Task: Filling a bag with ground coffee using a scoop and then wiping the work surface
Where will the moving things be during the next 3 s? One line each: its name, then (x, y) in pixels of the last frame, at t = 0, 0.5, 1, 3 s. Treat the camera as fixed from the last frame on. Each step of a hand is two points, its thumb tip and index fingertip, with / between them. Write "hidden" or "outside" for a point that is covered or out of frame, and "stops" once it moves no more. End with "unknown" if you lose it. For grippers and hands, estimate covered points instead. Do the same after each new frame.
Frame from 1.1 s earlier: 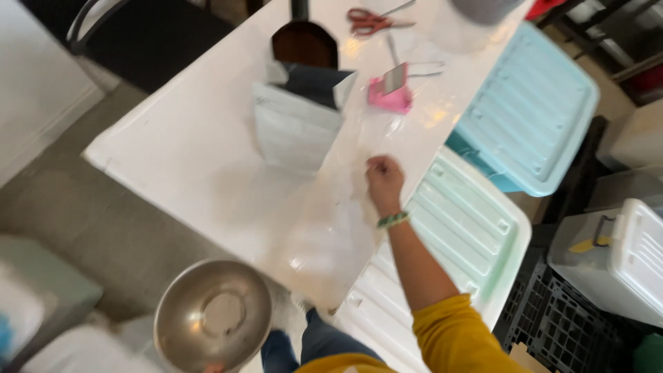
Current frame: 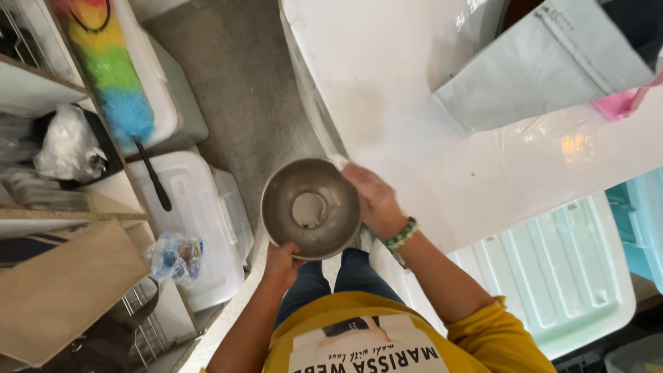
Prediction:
stainless steel bowl: (311, 208) (291, 207) (279, 200) (229, 233)
small white wipe: (339, 163) (399, 93) (365, 87) hidden
left hand: (299, 245)/(287, 230) (283, 250)/(269, 239) (271, 253)/(265, 241) (234, 282)/(221, 260)
right hand: (361, 183)/(343, 171) (369, 132)/(387, 99) (360, 125)/(362, 97) (382, 182)/(404, 192)

